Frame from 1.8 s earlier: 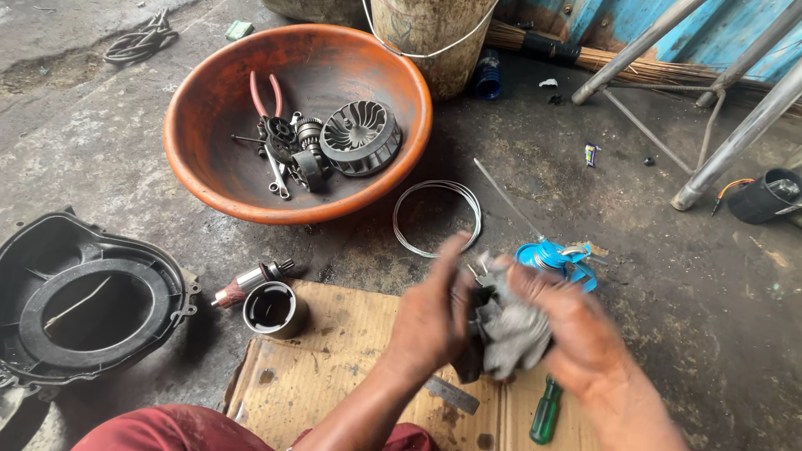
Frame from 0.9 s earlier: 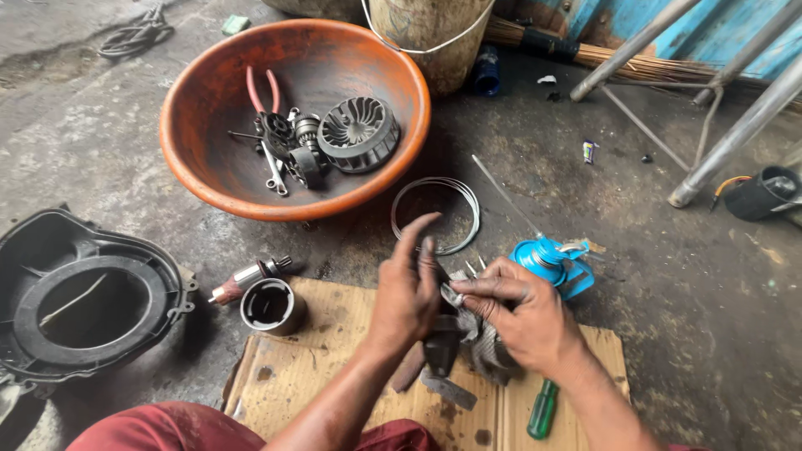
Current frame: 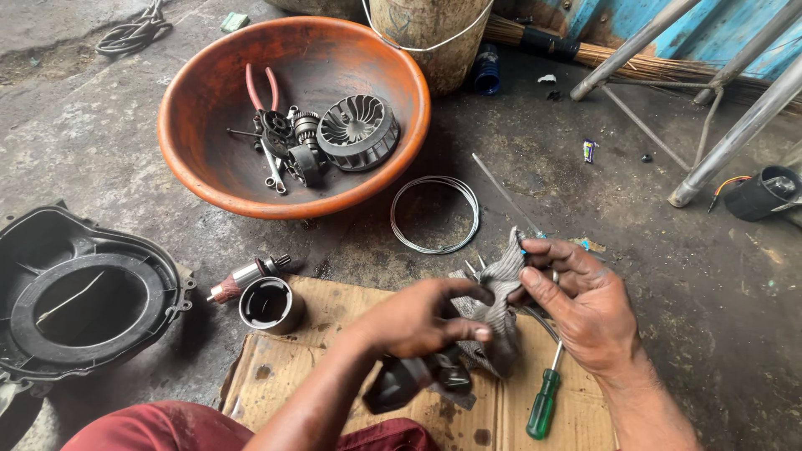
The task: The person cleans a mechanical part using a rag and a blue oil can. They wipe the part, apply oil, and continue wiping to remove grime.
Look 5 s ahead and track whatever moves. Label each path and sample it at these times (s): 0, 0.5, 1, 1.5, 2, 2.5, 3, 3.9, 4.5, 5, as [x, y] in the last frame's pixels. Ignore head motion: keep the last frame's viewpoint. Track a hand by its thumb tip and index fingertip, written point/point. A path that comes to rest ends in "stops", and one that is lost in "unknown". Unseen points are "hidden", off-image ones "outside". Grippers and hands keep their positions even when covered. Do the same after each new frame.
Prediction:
grey metal starter motor housing: [411, 373] [423, 358] [419, 354] [428, 344] [428, 374] [449, 357] [444, 344] [475, 349] [456, 313] [442, 311]
grey ribbed rag: [497, 307] [488, 310] [505, 318] [523, 306] [477, 362] [485, 309] [535, 300] [477, 298] [511, 303] [497, 311]
left hand: [488, 328]/[487, 292] [481, 294]/[485, 287] [470, 285]/[469, 284] [459, 264]/[459, 248] [482, 282]/[491, 255] [460, 260]/[464, 223] [456, 256]/[448, 217] [456, 253]/[472, 245] [425, 232]/[441, 225] [423, 229]/[433, 222]
right hand: [530, 280]/[525, 250] [492, 310]/[486, 265] [533, 296]/[515, 284] [541, 301]/[515, 290] [476, 351]/[466, 344] [497, 285]/[490, 278] [553, 257]/[534, 254] [501, 277]/[498, 282] [512, 275]/[520, 273] [515, 273]/[509, 267]

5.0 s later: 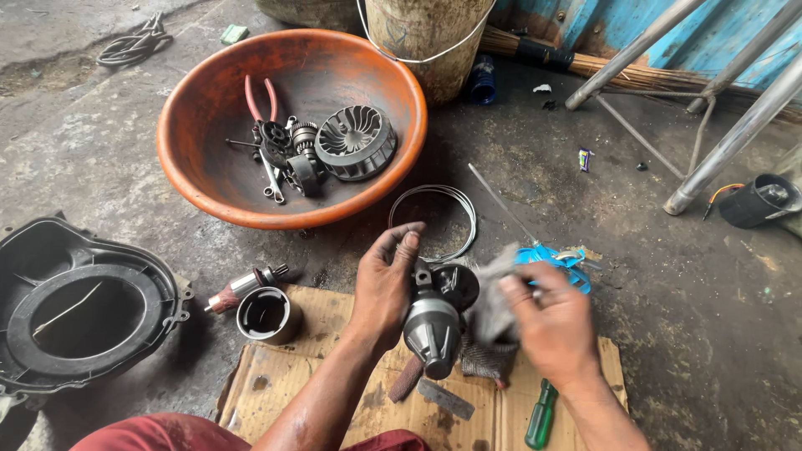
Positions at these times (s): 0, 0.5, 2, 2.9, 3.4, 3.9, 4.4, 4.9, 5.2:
grey metal starter motor housing: [437, 317] [453, 345] [406, 284] [413, 282] [417, 283] [431, 307] [436, 305] [442, 320] [438, 309]
grey ribbed rag: [491, 316] [466, 277] [475, 342] [479, 326] [465, 339] [463, 344] [498, 316] [473, 355] [491, 340]
left hand: [418, 235]/[428, 229] [445, 261]/[444, 245] [369, 218]/[373, 206] [372, 228]/[390, 229] [400, 223]/[416, 236] [427, 238]/[432, 251] [431, 248]/[431, 240] [444, 263]/[433, 239] [436, 255]/[427, 229]
right hand: [508, 278]/[503, 272] [470, 317]/[467, 303] [498, 304]/[492, 288] [502, 270]/[503, 259] [481, 299]/[473, 277] [475, 295]/[461, 282] [516, 267]/[510, 260] [484, 307]/[471, 278] [511, 281]/[517, 267]

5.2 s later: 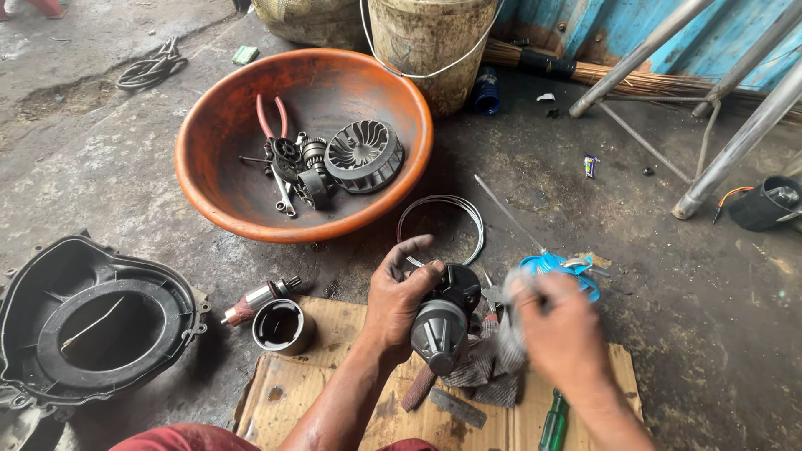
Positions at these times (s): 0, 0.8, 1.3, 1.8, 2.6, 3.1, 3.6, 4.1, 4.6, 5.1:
grey metal starter motor housing: [445, 318] [433, 307] [425, 311] [435, 301] [447, 307] [440, 312] [437, 308] [462, 323] [446, 307] [446, 309]
grey ribbed rag: [499, 348] [459, 332] [463, 350] [484, 341] [478, 362] [480, 363] [496, 337] [507, 359] [477, 327] [499, 339]
left hand: [442, 265]/[432, 240] [418, 256]/[416, 243] [426, 257]/[428, 249] [422, 253]/[422, 245] [432, 250]/[417, 227] [431, 258]/[417, 235] [417, 248]/[409, 230] [467, 282]/[466, 268] [420, 248]/[435, 249] [430, 253]/[441, 259]
right hand: [517, 289]/[522, 275] [476, 310]/[468, 280] [493, 321]/[473, 304] [505, 278]/[505, 273] [501, 327]/[482, 313] [479, 324]/[466, 294] [521, 276]/[491, 286] [501, 302]/[488, 310] [485, 293]/[478, 271] [528, 286]/[528, 289]

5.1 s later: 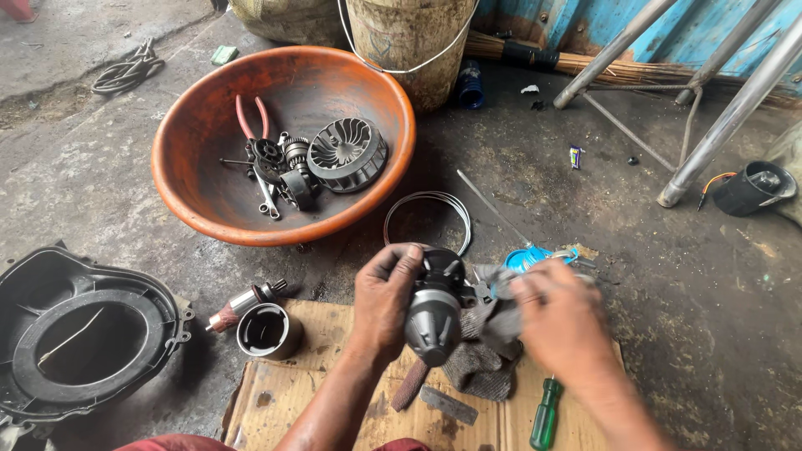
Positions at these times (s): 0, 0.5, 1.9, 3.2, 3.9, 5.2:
grey metal starter motor housing: [435, 308] [438, 319] [440, 314] [450, 332] [441, 354] [468, 361]
grey ribbed rag: [489, 336] [475, 357] [505, 304] [515, 304] [483, 316] [485, 314]
left hand: [417, 252]/[429, 258] [428, 259]/[437, 266] [427, 252]/[446, 257] [425, 251]/[451, 261] [429, 254]/[462, 259] [451, 261]/[468, 248]
right hand: [517, 282]/[518, 285] [492, 323]/[475, 299] [535, 260]/[513, 261] [522, 273]/[508, 262] [493, 317]/[479, 293] [496, 275]/[503, 293]

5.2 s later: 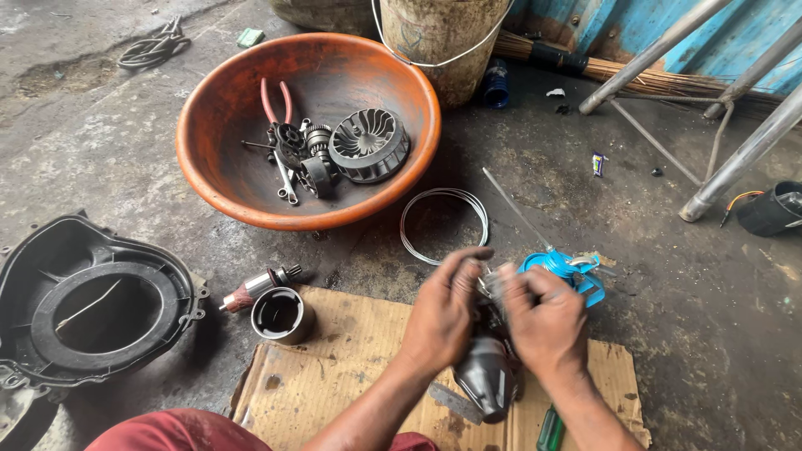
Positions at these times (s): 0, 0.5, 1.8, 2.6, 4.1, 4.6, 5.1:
grey metal starter motor housing: [485, 360] [455, 333] [447, 319] [438, 308] [441, 259] [476, 299] [479, 326]
grey ribbed rag: [497, 313] [509, 334] [507, 336] [481, 354] [504, 324] [482, 383] [550, 300]
left hand: [474, 258]/[490, 246] [428, 245]/[460, 247] [408, 240]/[438, 246] [385, 230]/[419, 232] [402, 246]/[419, 243] [498, 355]/[480, 243] [459, 311]/[499, 300]
right hand: [512, 275]/[517, 294] [500, 294]/[491, 278] [524, 283]/[519, 273] [478, 313]/[462, 312] [583, 278]/[540, 264] [492, 302]/[487, 296] [559, 270]/[545, 270]

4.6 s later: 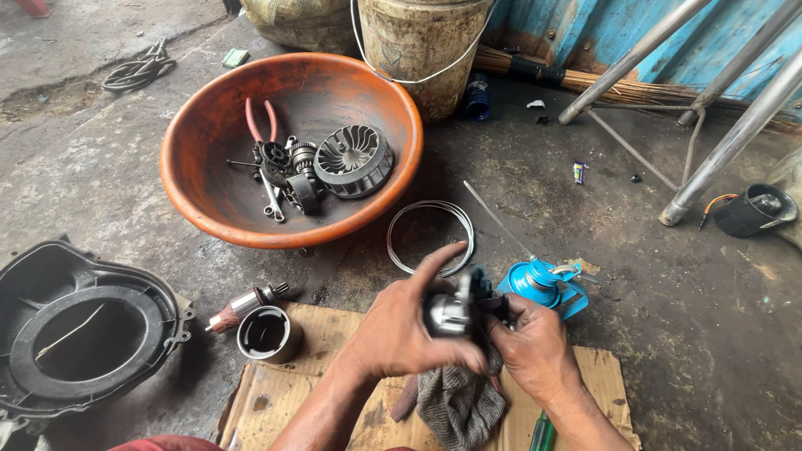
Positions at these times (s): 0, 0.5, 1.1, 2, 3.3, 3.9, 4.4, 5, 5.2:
grey metal starter motor housing: [456, 311] [460, 338] [465, 358] [411, 284] [448, 320] [462, 335] [458, 334] stops
grey ribbed rag: [464, 395] [527, 309] [480, 344] [464, 383] [459, 425] stops
flat metal scraper blade: hidden hidden hidden hidden [543, 287] [488, 291] [480, 284] [467, 287] [466, 288]
left hand: [478, 367]/[460, 254] [438, 324]/[481, 310] [483, 373]/[474, 349] [386, 285]/[411, 266] [457, 328]/[456, 277] [461, 342]/[463, 300] [462, 344]/[463, 294] [466, 341]/[461, 294] [467, 341]/[462, 294]
right hand: [475, 312]/[471, 306] [539, 279]/[526, 279] [491, 339]/[472, 308] [497, 374]/[480, 354] [561, 278]/[540, 260] [479, 289]/[475, 295] [469, 290]/[494, 279] [456, 296]/[478, 274] [457, 297]/[477, 274]

